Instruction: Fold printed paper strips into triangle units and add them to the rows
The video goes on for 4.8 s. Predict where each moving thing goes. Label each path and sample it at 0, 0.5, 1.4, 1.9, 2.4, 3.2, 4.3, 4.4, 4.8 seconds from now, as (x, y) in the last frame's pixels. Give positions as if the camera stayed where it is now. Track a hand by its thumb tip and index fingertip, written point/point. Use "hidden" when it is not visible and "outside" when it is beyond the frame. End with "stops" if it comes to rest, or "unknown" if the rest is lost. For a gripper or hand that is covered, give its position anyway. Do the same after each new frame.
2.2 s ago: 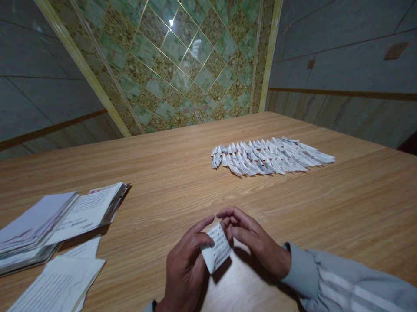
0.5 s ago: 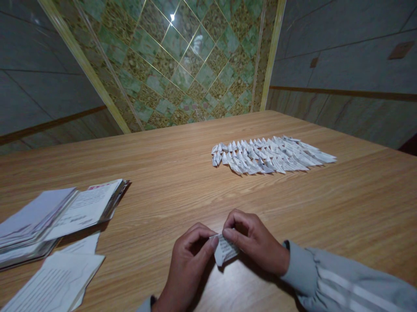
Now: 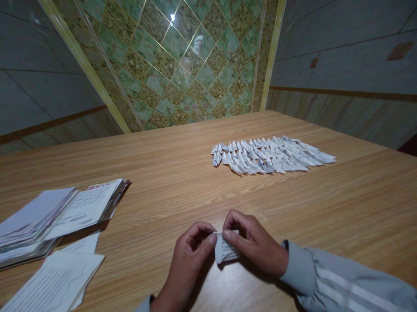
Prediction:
small folded printed paper: (225, 248) (225, 243) (227, 246) (227, 236) (230, 239) (227, 238) (227, 246) (227, 248) (220, 241)
left hand: (219, 235)/(217, 241) (222, 239)/(219, 242) (221, 238)/(218, 241) (222, 240)/(217, 233) (224, 245)/(225, 250) (221, 242)/(221, 248) (222, 242)/(223, 249) (222, 242)/(223, 251) (214, 231)/(214, 240)
right hand: (222, 233)/(227, 238) (224, 226)/(230, 236) (226, 227)/(229, 238) (225, 232)/(228, 233) (225, 240)/(227, 241) (220, 243)/(223, 244) (222, 235)/(226, 240) (222, 233)/(228, 242) (225, 226)/(231, 234)

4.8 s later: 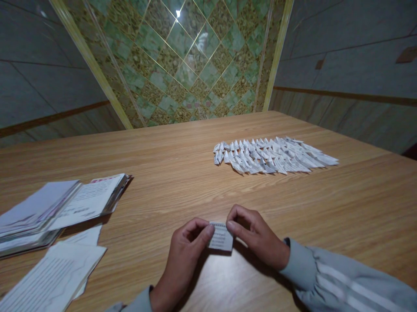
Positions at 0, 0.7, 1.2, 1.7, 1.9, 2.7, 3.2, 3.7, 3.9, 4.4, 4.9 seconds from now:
small folded printed paper: (221, 237) (228, 244) (230, 244) (226, 231) (226, 231) (218, 231) stops
left hand: (215, 228)/(215, 237) (222, 235)/(222, 247) (221, 231)/(218, 238) (211, 224)/(212, 222) (217, 231)/(214, 226) (213, 238)/(212, 240) (208, 230)/(210, 236) (208, 227)/(206, 232) (208, 226)/(206, 230) (208, 227)/(205, 231) (214, 231)/(215, 231)
right hand: (226, 224)/(232, 232) (228, 223)/(230, 230) (227, 223)/(232, 231) (229, 218)/(227, 220) (228, 217)/(226, 221) (221, 244)/(216, 234) (222, 231)/(224, 230) (224, 229)/(228, 231) (224, 226)/(230, 230) (224, 225)/(231, 228) (225, 225)/(230, 226)

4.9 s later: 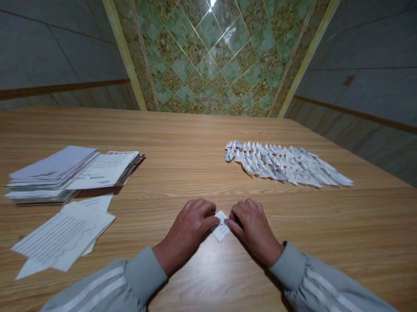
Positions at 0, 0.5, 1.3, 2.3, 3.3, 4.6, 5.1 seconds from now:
left hand: (217, 223)/(218, 224) (214, 224)/(219, 226) (211, 218)/(213, 218) (218, 221)/(218, 201) (214, 222)/(217, 224) (217, 225)/(214, 226) (219, 223)/(214, 224)
right hand: (227, 221)/(233, 222) (228, 224)/(226, 224) (228, 232)/(224, 230) (225, 222)/(225, 224) (230, 221)/(232, 225) (233, 227)/(237, 229) (232, 224)/(236, 228)

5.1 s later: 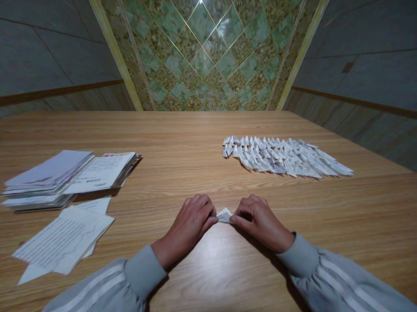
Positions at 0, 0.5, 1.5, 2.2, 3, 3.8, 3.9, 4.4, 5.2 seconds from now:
small folded printed paper: (224, 216) (225, 216) (225, 214) (224, 220) (223, 225) (222, 224) (222, 223) (231, 202) (223, 219)
left hand: (218, 219)/(214, 220) (217, 217)/(213, 219) (218, 218)/(220, 220) (223, 222)/(221, 230) (222, 222)/(219, 230) (218, 220)/(218, 226) (218, 219)/(217, 226) (220, 217)/(222, 221) (226, 227)/(222, 221)
right hand: (232, 219)/(236, 223) (233, 219)/(237, 222) (226, 225)/(229, 220) (224, 225)/(225, 224) (230, 224)/(236, 226) (229, 222)/(231, 228) (229, 221)/(230, 229) (238, 210)/(234, 213) (227, 225)/(227, 229)

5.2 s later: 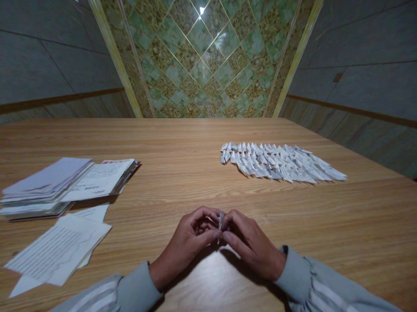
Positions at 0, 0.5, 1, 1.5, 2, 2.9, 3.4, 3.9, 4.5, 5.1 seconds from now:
small folded printed paper: (220, 225) (223, 225) (220, 225) (221, 221) (221, 227) (223, 233) (223, 237) (223, 233) (220, 225) (220, 230)
left hand: (223, 233)/(220, 227) (225, 239)/(221, 229) (217, 223)/(218, 222) (220, 225)/(218, 216) (224, 229)/(219, 236) (225, 233)/(222, 242) (223, 230)/(222, 240) (226, 238)/(224, 238) (225, 232)/(221, 236) (222, 230)/(223, 234)
right hand: (224, 231)/(225, 235) (224, 229)/(227, 232) (229, 224)/(220, 224) (226, 225)/(224, 222) (221, 229)/(224, 231) (226, 225)/(230, 232) (225, 228)/(227, 236) (227, 224)/(231, 233) (224, 226)/(227, 233) (224, 227)/(228, 236)

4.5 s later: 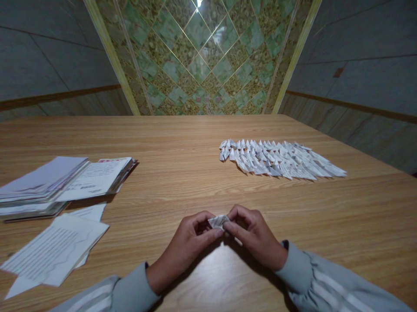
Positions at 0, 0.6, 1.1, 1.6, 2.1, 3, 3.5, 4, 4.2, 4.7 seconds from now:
small folded printed paper: (219, 223) (219, 228) (220, 233) (221, 235) (221, 236) (222, 235) (221, 235) (221, 235) (221, 235) (220, 211)
left hand: (224, 230)/(220, 233) (221, 228)/(222, 232) (219, 227)/(218, 232) (222, 229)/(219, 236) (222, 228)/(219, 234) (222, 226)/(221, 230) (220, 226)/(219, 232) (220, 225)/(218, 232) (219, 225)/(217, 234) (201, 206)/(198, 211)
right hand: (223, 224)/(227, 231) (223, 225)/(227, 233) (220, 229)/(224, 232) (221, 227)/(225, 235) (220, 228)/(225, 234) (220, 225)/(225, 233) (224, 224)/(226, 237) (224, 225)/(224, 233) (226, 223)/(226, 235) (243, 206)/(240, 213)

